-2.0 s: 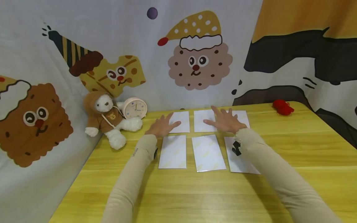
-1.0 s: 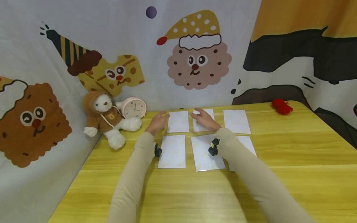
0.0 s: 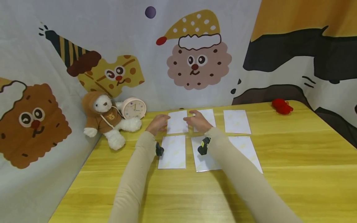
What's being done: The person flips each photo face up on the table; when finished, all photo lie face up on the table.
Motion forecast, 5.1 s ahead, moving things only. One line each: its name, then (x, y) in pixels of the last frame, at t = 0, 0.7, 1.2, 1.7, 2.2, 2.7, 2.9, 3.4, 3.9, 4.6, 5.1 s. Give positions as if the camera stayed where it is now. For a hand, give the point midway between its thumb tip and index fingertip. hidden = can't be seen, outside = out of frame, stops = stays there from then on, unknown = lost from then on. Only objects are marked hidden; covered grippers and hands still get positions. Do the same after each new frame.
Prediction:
photo of a person seated indoors: (177, 121) (177, 118) (176, 118) (176, 116) (178, 112) (180, 110) (179, 110) (176, 108) (176, 114) (176, 120) (175, 121)
left hand: (170, 117) (185, 114) (184, 113) (180, 109) (178, 105) (174, 106) (171, 105) (167, 107) (168, 116) (169, 125) (168, 126)
right hand: (187, 115) (187, 109) (185, 110) (180, 111) (178, 107) (178, 111) (180, 112) (185, 110) (186, 115) (185, 126) (184, 126)

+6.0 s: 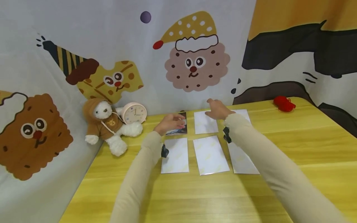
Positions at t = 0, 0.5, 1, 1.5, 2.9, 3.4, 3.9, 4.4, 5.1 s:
orange sunset field photo: (206, 122) (206, 122) (207, 120) (206, 116) (197, 109) (199, 110) (202, 114) (203, 117) (202, 121)
left hand: (185, 121) (200, 122) (204, 124) (207, 112) (192, 108) (189, 111) (194, 120) (194, 124) (195, 130)
right hand: (208, 107) (214, 115) (218, 111) (217, 108) (203, 114) (207, 112) (211, 115) (212, 120) (211, 123)

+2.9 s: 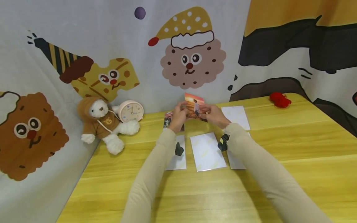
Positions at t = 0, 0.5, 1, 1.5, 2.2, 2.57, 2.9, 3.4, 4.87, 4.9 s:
orange sunset field photo: (194, 107) (195, 107) (199, 111) (199, 114) (198, 118) stops
photo of a person in a dark suit: (235, 117) (235, 117) (235, 117) (235, 117) (235, 117) (235, 117) (235, 117) (235, 117) (229, 114) (228, 114)
left hand: (188, 105) (186, 108) (191, 117) (192, 121) (192, 128) (193, 128) (193, 128) (214, 116) (221, 114) (221, 114)
right hand: (200, 111) (204, 109) (208, 112) (209, 117) (208, 120) (208, 120) (208, 120) (223, 112) (231, 117) (230, 116)

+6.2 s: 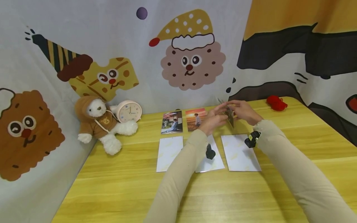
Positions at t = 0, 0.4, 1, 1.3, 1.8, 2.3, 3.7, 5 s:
photo of a person in a dark suit: (228, 113) (228, 107) (227, 105) (227, 108) (228, 111) (225, 115) stops
left hand: (229, 109) (233, 112) (220, 113) (219, 114) (219, 117) (219, 123) (188, 112) (163, 154)
right hand: (229, 105) (233, 101) (238, 103) (238, 106) (237, 112) (236, 116) (229, 114) (176, 146)

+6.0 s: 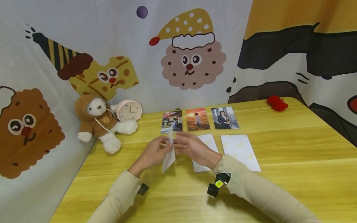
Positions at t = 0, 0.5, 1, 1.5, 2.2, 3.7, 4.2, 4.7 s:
motorcycle rider photo: (169, 151) (168, 145) (164, 140) (166, 140) (169, 149) stops
left hand: (172, 143) (159, 136) (154, 135) (156, 136) (160, 152) (162, 138) (189, 149) (196, 152)
right hand: (177, 135) (172, 137) (176, 138) (176, 137) (176, 147) (178, 139) (200, 142) (204, 151)

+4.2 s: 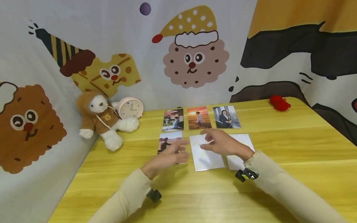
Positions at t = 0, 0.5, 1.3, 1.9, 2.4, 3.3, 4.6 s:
green forest stream photo: (206, 152) (206, 152) (207, 147) (203, 148) (199, 140) (203, 146) (202, 148)
left hand: (190, 148) (197, 150) (200, 143) (204, 136) (202, 140) (197, 148) (197, 149)
right hand: (201, 141) (205, 150) (200, 143) (204, 131) (206, 132) (211, 144) (209, 148)

